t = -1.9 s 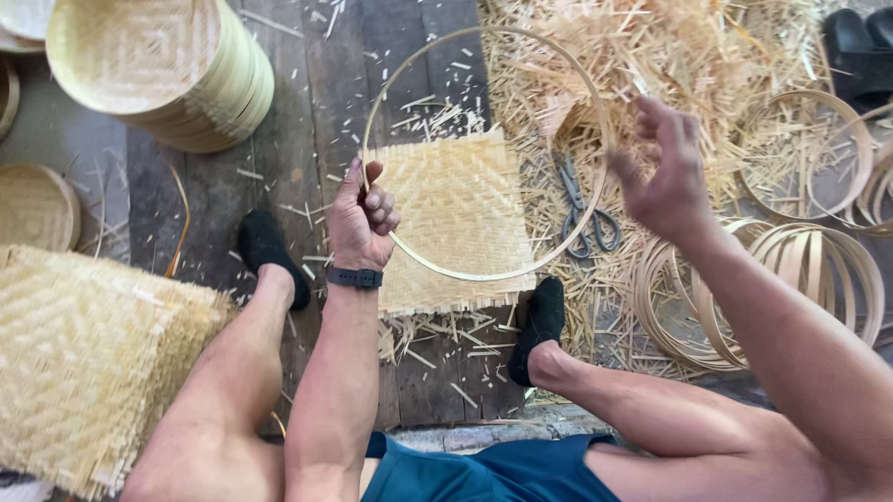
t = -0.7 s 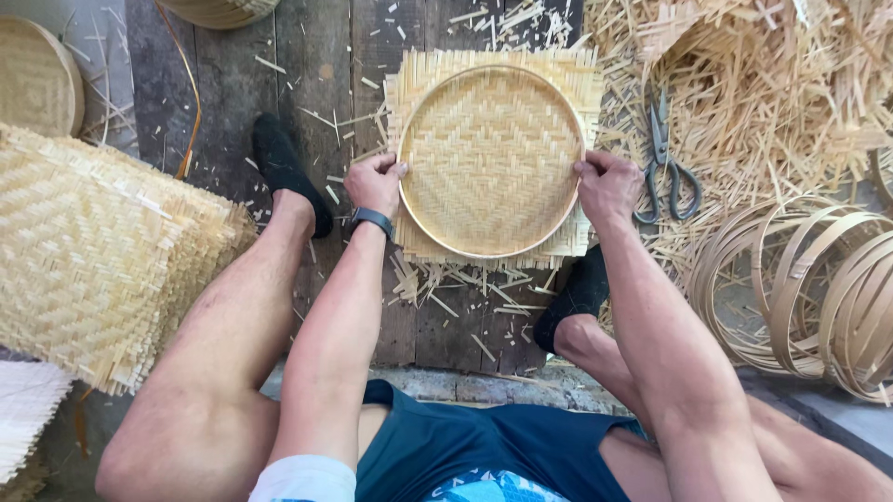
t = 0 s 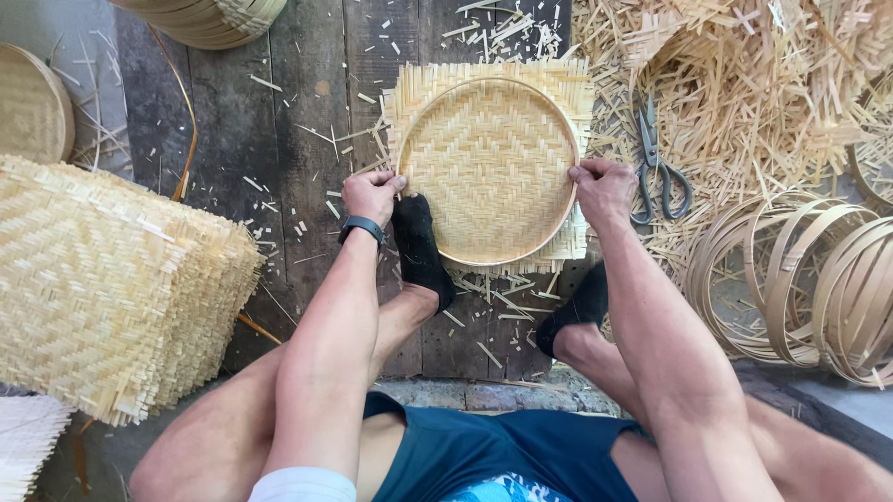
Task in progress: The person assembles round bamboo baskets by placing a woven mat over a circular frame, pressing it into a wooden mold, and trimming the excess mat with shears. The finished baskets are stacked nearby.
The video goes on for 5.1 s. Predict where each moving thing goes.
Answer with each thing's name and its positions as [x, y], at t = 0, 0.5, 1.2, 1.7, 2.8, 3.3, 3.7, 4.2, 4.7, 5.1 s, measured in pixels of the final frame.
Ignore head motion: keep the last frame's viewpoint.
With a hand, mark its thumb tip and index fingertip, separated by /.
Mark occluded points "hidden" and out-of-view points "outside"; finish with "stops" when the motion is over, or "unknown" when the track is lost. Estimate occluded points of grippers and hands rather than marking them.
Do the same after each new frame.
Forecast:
thin bamboo hoop: [487, 172] [483, 177] [489, 175] [480, 174] [487, 194] [488, 194] [484, 187] [513, 159] [511, 209] [508, 213]
woven bamboo mat: [487, 167] [487, 167] [493, 189] [479, 206] [485, 218] [486, 192] [479, 180] [494, 174] [495, 218] [491, 224]
left hand: [402, 179]/[391, 174] [402, 185]/[395, 181] [475, 88]/[481, 81] [474, 86]/[470, 90] [404, 134]/[408, 171] [395, 150]/[378, 157] [394, 182]/[388, 190] [372, 162]/[405, 156] [445, 188]/[416, 184] [484, 232]/[461, 192]
right hand: [574, 171]/[582, 165] [565, 180]/[575, 171] [463, 197]/[464, 163] [527, 66]/[528, 67] [426, 110]/[457, 121] [593, 146]/[606, 126] [624, 232]/[625, 229] [655, 152]/[604, 150] [597, 197]/[602, 190] [522, 204]/[514, 164]

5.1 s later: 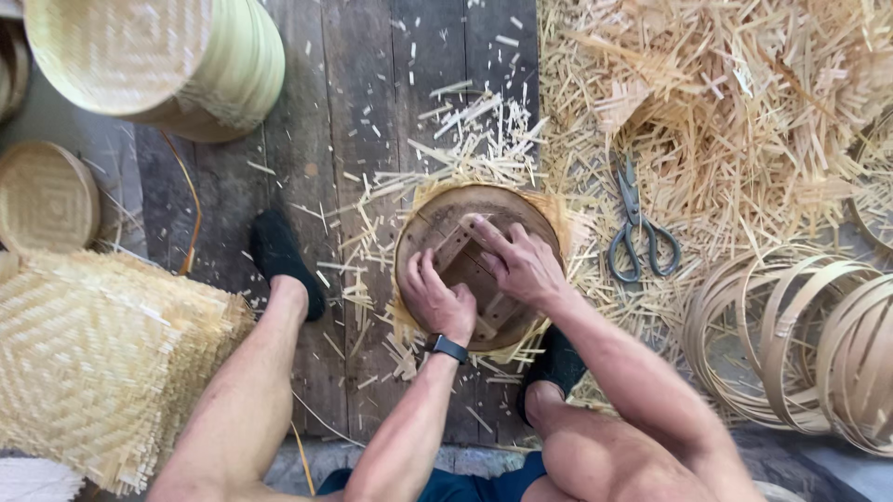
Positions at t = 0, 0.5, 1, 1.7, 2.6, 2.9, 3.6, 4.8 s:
thin bamboo hoop: [479, 268] [473, 276] [472, 259] [473, 264] [468, 273] [463, 278] stops
woven bamboo mat: [479, 268] [476, 276] [474, 262] [472, 267] [465, 276] [463, 278] [458, 281] [456, 275]
round wooden mold: [479, 268] [473, 275] [472, 259] [473, 264] [468, 272] [463, 277] stops
metal shears: [635, 220] [624, 230] [584, 279] [572, 246] [550, 230] [545, 230] [559, 237] [529, 227]
left hand: [457, 287]/[429, 251] [519, 258]/[453, 233] [517, 284]/[503, 231] [505, 297]/[510, 239] [467, 328]/[511, 281] [514, 292]/[475, 249] [484, 333]/[485, 272] [505, 306]/[477, 240]
right hand: [489, 260]/[476, 222] [619, 272]/[654, 252] [579, 296]/[600, 283] [582, 252]/[602, 250] [572, 239]/[586, 226] [558, 246]/[580, 223] [569, 244]/[587, 237] [546, 242]/[563, 219]

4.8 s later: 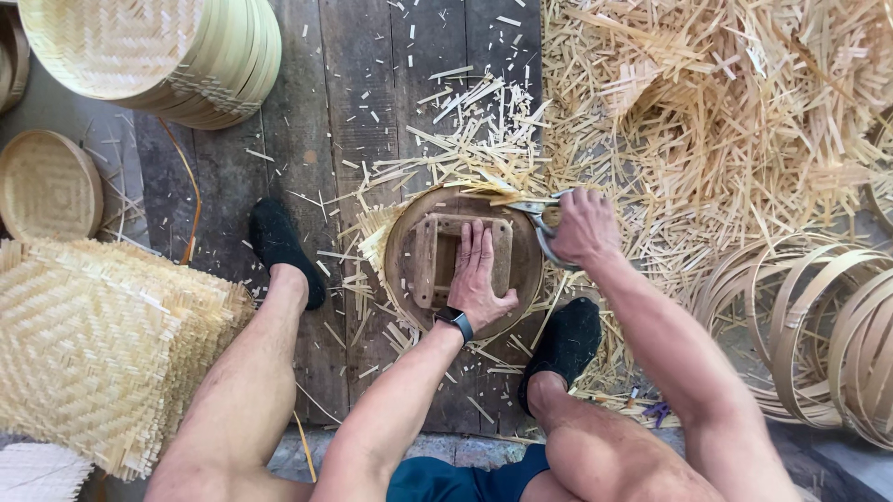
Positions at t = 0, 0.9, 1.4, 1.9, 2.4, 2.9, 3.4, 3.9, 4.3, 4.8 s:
woven bamboo mat: [460, 262] [467, 260] [467, 259] [468, 264] [468, 270] [462, 271] [469, 271] [468, 276] [466, 271] [479, 261]
metal shears: [537, 212] [549, 216] [551, 216] [560, 229] [563, 225] [553, 223] [660, 213] [662, 205] stops
left hand: [511, 293]/[482, 227] [477, 324]/[510, 263] [523, 288]/[480, 236] [504, 318]/[491, 255] [474, 334]/[495, 273] [446, 340]/[487, 289] [474, 295]/[471, 299] [506, 211]/[500, 202] [469, 171]/[458, 183] [405, 232]/[396, 230]
right hand: [555, 228]/[574, 204] [563, 232]/[582, 206] [563, 236]/[583, 206] [583, 231]/[593, 208] [593, 227]/[599, 222] [593, 233]/[590, 218] [649, 232]/[658, 237] [538, 269]/[541, 272] [539, 286]/[543, 288] [552, 269]/[555, 259]

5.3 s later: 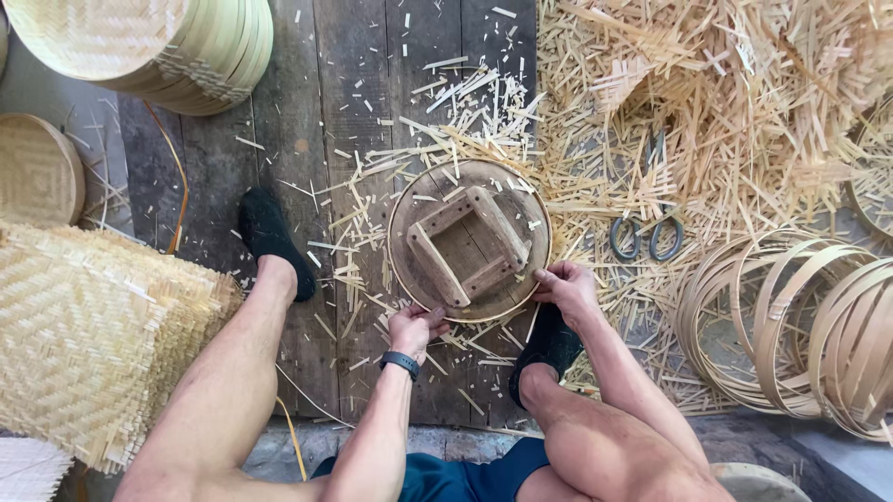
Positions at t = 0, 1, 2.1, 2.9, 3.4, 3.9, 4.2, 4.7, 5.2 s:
thin bamboo hoop: [469, 240] [399, 161] [467, 181] outside outside outside outside outside hidden
woven bamboo mat: [469, 240] [399, 161] [467, 181] outside outside outside outside outside outside
round wooden mold: [469, 240] [558, 275] [479, 227] stops
woven bamboo mat: hidden hidden [28, 345] [28, 345] [28, 345] [28, 345] [28, 345] [44, 363] [17, 405]
left hand: [439, 310]/[435, 307] [310, 187]/[322, 181] [496, 279]/[507, 252] [149, 44]/[149, 9] [144, 43]/[146, 7] [138, 42]/[136, 4] [135, 48]/[109, 3] [190, 364]/[101, 346] [131, 385]/[143, 386]
right hand: [539, 271]/[542, 274] [625, 250]/[571, 227] [567, 287]/[559, 288] [563, 289]/[567, 296] [564, 282]/[566, 288] [565, 280]/[565, 277] [566, 278]/[568, 277] [564, 262]/[562, 280] [553, 270]/[541, 283]

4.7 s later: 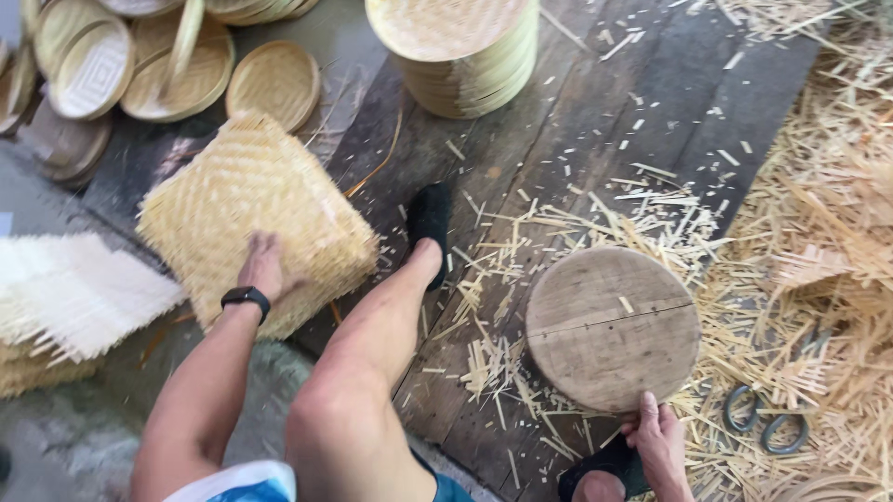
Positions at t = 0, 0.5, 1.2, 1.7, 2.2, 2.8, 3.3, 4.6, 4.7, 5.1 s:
woven bamboo mat: [248, 216] [226, 231] [239, 225] [237, 218] [305, 131] [605, 318] [599, 305] stops
left hand: [311, 282]/[271, 230] [278, 268]/[280, 275] [289, 290]/[269, 263] [284, 277]/[276, 274] [280, 200]/[272, 197] [528, 290]/[512, 271] [520, 282]/[506, 272] [534, 280]/[515, 253] [535, 281]/[513, 247] [527, 270]/[495, 238]
right hand: [647, 395]/[633, 411] [634, 396]/[616, 400] [635, 400]/[618, 402] [640, 398]/[619, 394] [646, 394]/[625, 392] [654, 370]/[661, 361] [574, 351]/[592, 315] outside outside outside

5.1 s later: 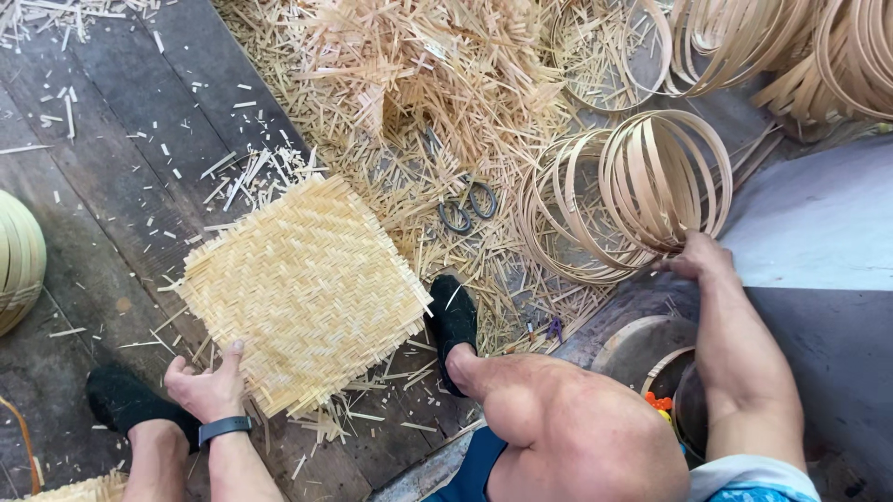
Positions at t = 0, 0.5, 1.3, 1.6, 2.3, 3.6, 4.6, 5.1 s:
thin bamboo hoop: hidden hidden [659, 181] [656, 178] [767, 116] [299, 319] [260, 305] [289, 304]
bundle of bamboo hoops: [666, 183] [665, 182] [655, 185] [650, 188] [670, 191] [640, 197] stops
left hand: [237, 345]/[180, 364] [223, 353]/[174, 370] [209, 347]/[165, 354] [241, 312]/[204, 302] [377, 278]/[360, 257] [150, 335]/[175, 352] [162, 366]/[163, 356] [222, 358]/[201, 345]
right hand: [658, 267]/[682, 235] [707, 211]/[709, 197] [661, 219]/[664, 220] [648, 204]/[651, 194] [688, 209]/[690, 205] [313, 209]/[286, 185] [339, 254]/[342, 240] [357, 261]/[355, 246]

